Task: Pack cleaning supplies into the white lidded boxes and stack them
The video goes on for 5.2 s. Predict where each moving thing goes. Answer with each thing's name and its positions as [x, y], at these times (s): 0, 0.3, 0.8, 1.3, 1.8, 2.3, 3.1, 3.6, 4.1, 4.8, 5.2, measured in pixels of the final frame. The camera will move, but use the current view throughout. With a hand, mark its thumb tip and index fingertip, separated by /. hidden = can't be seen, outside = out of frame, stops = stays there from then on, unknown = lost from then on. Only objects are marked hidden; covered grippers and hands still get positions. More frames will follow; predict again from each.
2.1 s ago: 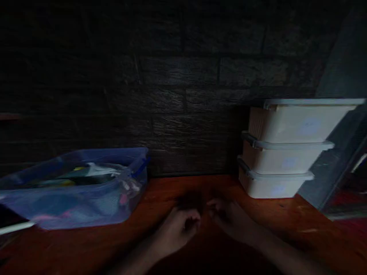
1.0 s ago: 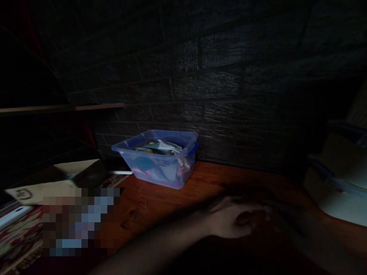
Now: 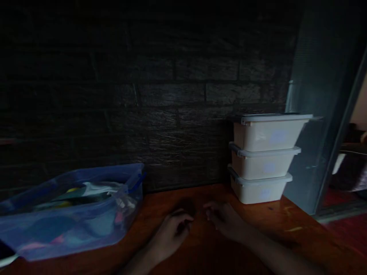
white plastic box: [268, 135] [268, 135] [268, 135] [268, 135] [269, 134] [272, 117] [182, 128] [186, 177] [194, 201] [195, 216] [195, 216]
gray box lid with handle: [271, 117] [271, 117] [271, 117] [271, 117] [273, 114] [279, 94] [182, 103] [185, 152] [191, 175] [193, 186] [193, 186]
left hand: [187, 227]/[197, 223] [190, 212]/[196, 211] [221, 149]/[221, 151] [245, 114]/[243, 119] [252, 114]/[248, 117] [249, 92]/[247, 101] [137, 94]/[152, 105] unknown
right hand: [210, 213]/[203, 211] [209, 210]/[200, 210] [264, 165]/[252, 163] [324, 104]/[315, 108] [299, 110]/[293, 117] [306, 90]/[301, 100] [221, 100]/[215, 108] [220, 153]/[213, 145] [217, 183]/[223, 164] [222, 199]/[227, 177] [223, 199]/[227, 177]

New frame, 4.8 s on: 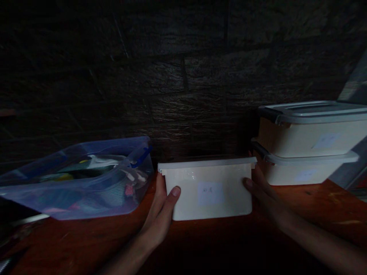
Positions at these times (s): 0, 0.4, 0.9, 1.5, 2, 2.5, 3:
white plastic box: [209, 194] [209, 195] [209, 197] [207, 219] [214, 237] [213, 241] [207, 247]
gray box lid with handle: [206, 162] [207, 162] [207, 163] [205, 180] [211, 190] [211, 197] [204, 199]
left hand: [177, 185]/[163, 165] [178, 186]/[163, 163] [165, 183]/[166, 163] [159, 173]/[160, 169] [170, 178]/[173, 171] [170, 183]/[176, 178] [164, 189]/[169, 178]
right hand: [246, 179]/[252, 153] [247, 180]/[252, 153] [249, 179]/[248, 153] [256, 168]/[242, 160] [252, 169]/[240, 164] [247, 178]/[240, 176] [244, 182]/[235, 180]

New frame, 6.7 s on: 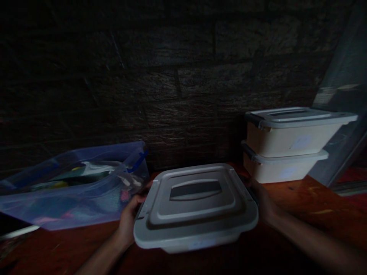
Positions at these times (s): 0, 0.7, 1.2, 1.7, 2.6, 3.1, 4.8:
gray box lid with handle: [196, 198] [195, 198] [195, 198] [199, 197] [202, 167] [337, 150] [329, 225]
left hand: [151, 198]/[146, 200] [145, 183]/[157, 176] [153, 187]/[155, 183] [128, 251]/[157, 176] [113, 192]/[152, 153] [269, 165]/[262, 196] outside/[327, 267]
right hand: [240, 183]/[237, 188] [245, 164]/[237, 178] [236, 173]/[229, 176] [257, 221]/[233, 161] [282, 191]/[241, 148] outside [355, 205]/[345, 207]

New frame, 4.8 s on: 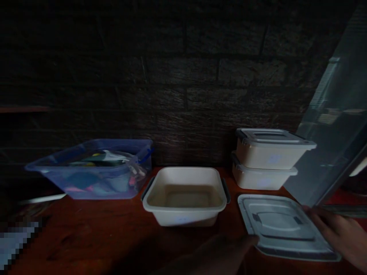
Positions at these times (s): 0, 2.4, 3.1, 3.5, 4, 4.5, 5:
white plastic box: [185, 199] [186, 201] [179, 203] stops
gray box lid with handle: [281, 224] [266, 202] stops
green cleaning cloth: [95, 158] [95, 158] [95, 158] [95, 158] [82, 159] [77, 159] [72, 133]
left hand: outside/[263, 243] [155, 176]/[161, 169] [99, 152]/[108, 151] [94, 150]/[97, 146] [84, 152]/[88, 154] [62, 162]/[57, 163] [50, 118]/[50, 122]
right hand: [303, 212]/[298, 214] [217, 175]/[211, 172] [155, 162]/[154, 164] [140, 166]/[141, 168] [92, 156]/[106, 160] [87, 157]/[96, 153] [91, 119]/[97, 125]

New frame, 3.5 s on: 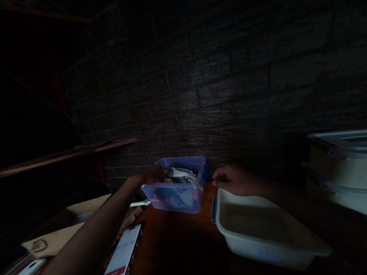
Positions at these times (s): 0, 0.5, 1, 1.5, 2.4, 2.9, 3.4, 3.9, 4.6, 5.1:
green cleaning cloth: [171, 176] [166, 175] [160, 175] [160, 156] [278, 187] [268, 193] [261, 189] [271, 191] [254, 181] [260, 170]
left hand: [170, 167]/[170, 163] [165, 169]/[166, 170] [154, 177]/[151, 178] [152, 147]/[150, 150] [235, 158]/[233, 154] [238, 154]/[239, 154] [247, 160]/[248, 170] [236, 153]/[238, 161] [211, 143]/[211, 149] [218, 145]/[216, 144]
right hand: [214, 182]/[213, 183] [174, 173]/[181, 175] [166, 172]/[169, 169] [170, 144]/[172, 147] [281, 149]/[269, 144] [262, 162]/[251, 159] [256, 159]/[257, 166] [257, 160]/[270, 173] [279, 158]/[278, 163] [291, 135]/[288, 136]

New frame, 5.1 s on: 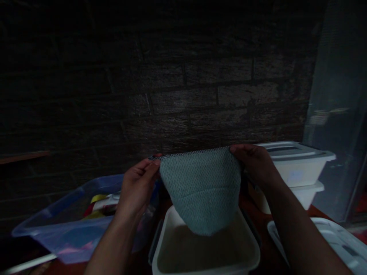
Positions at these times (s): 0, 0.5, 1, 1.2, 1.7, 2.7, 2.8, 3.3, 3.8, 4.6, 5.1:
green cleaning cloth: [202, 189] [208, 195] [192, 186] [193, 188] [202, 184] [208, 182] [208, 182] [206, 183] [199, 182] stops
left hand: [163, 162]/[162, 160] [167, 164]/[166, 167] [151, 161]/[152, 161] [157, 160]/[159, 163] [165, 164]/[165, 164] [162, 164]/[164, 166] [161, 163]/[162, 166] [160, 162]/[160, 166] [153, 161]/[153, 168] [156, 159]/[153, 161] [154, 161]/[151, 159]
right hand: [230, 150]/[229, 150] [235, 145]/[236, 147] [225, 152]/[223, 160] [223, 149]/[224, 163] [231, 148]/[230, 150] [237, 147]/[239, 155] [236, 146]/[239, 155] [234, 147]/[239, 157] [229, 146]/[229, 154] [235, 140]/[232, 153] [232, 143]/[230, 156]

